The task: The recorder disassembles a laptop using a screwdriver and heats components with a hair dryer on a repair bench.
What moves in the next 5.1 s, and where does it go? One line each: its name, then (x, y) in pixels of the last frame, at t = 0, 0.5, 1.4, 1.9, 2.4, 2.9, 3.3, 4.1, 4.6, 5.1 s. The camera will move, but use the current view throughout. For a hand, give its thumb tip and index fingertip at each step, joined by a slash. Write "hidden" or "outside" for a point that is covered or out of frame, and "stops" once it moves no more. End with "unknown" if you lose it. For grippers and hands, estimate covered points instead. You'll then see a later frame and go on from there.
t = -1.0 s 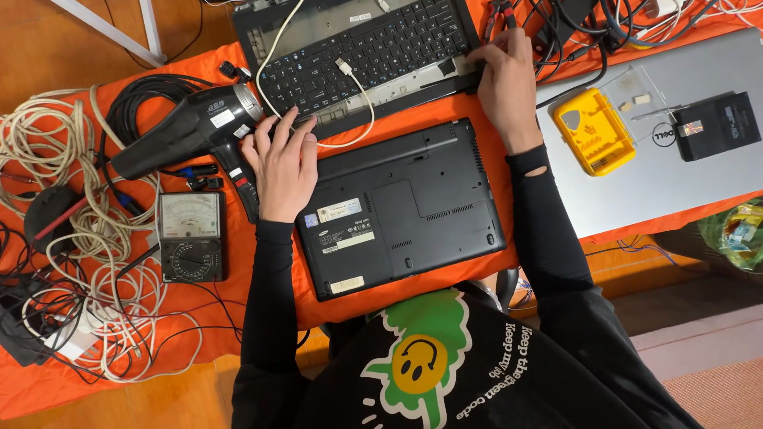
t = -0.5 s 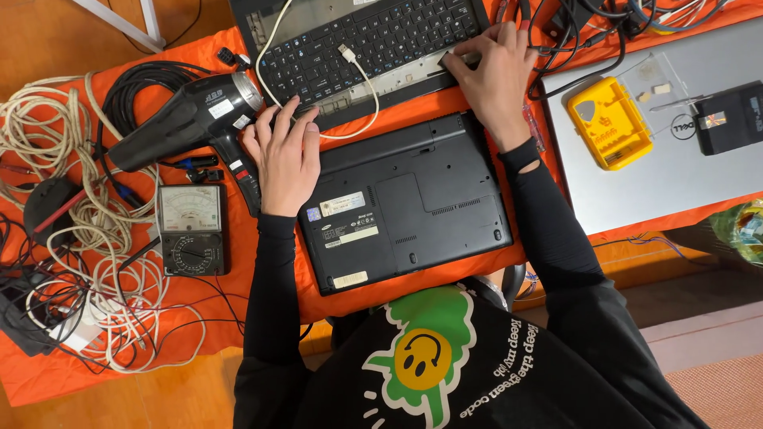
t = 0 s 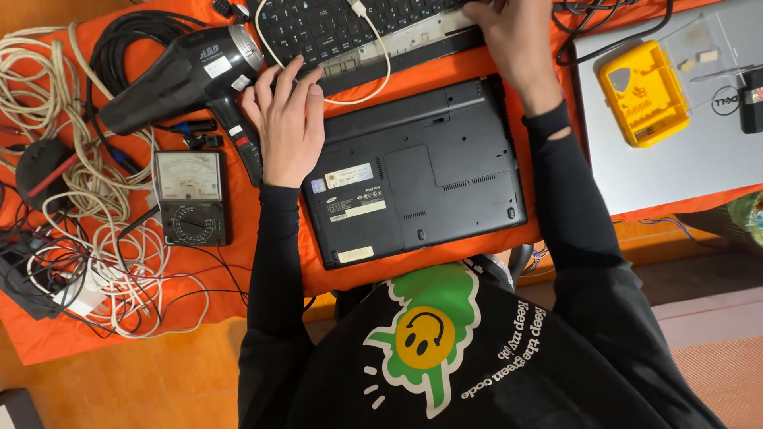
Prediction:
small black square plastic piece: (496, 17) (496, 17) (496, 17) (496, 17) (496, 17) (496, 17) (507, 28) (492, 12) stops
left hand: (317, 91)/(320, 74) (316, 91)/(317, 72) (271, 81)/(278, 54) (282, 85)/(282, 64) (357, 130)/(346, 91) (329, 162)/(286, 123) (318, 174)/(296, 133) (315, 170)/(296, 129) stops
right hand: (472, 10)/(477, 8) (455, 107)/(453, 95) (509, 25)/(507, 12) (510, 25)/(503, 8) (505, 57)/(496, 37) (484, 121)/(485, 69) (511, 79)/(511, 49) (495, 93)/(499, 85) (491, 97)/(488, 88) (489, 96)/(484, 89)

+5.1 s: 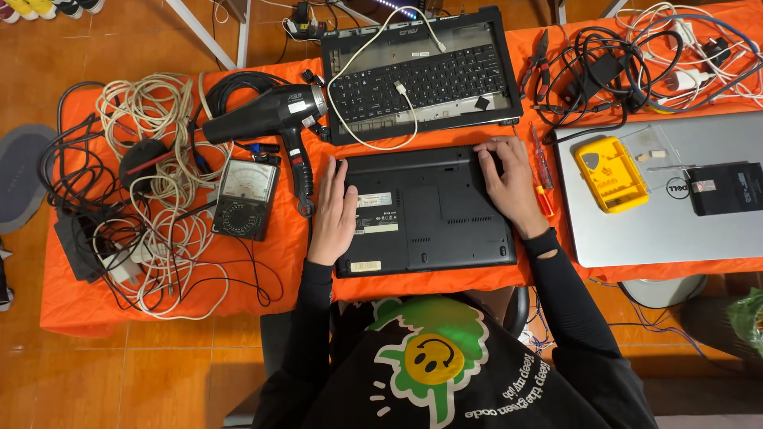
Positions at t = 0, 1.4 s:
right hand: (482, 155)/(479, 151) (492, 149)/(497, 132)

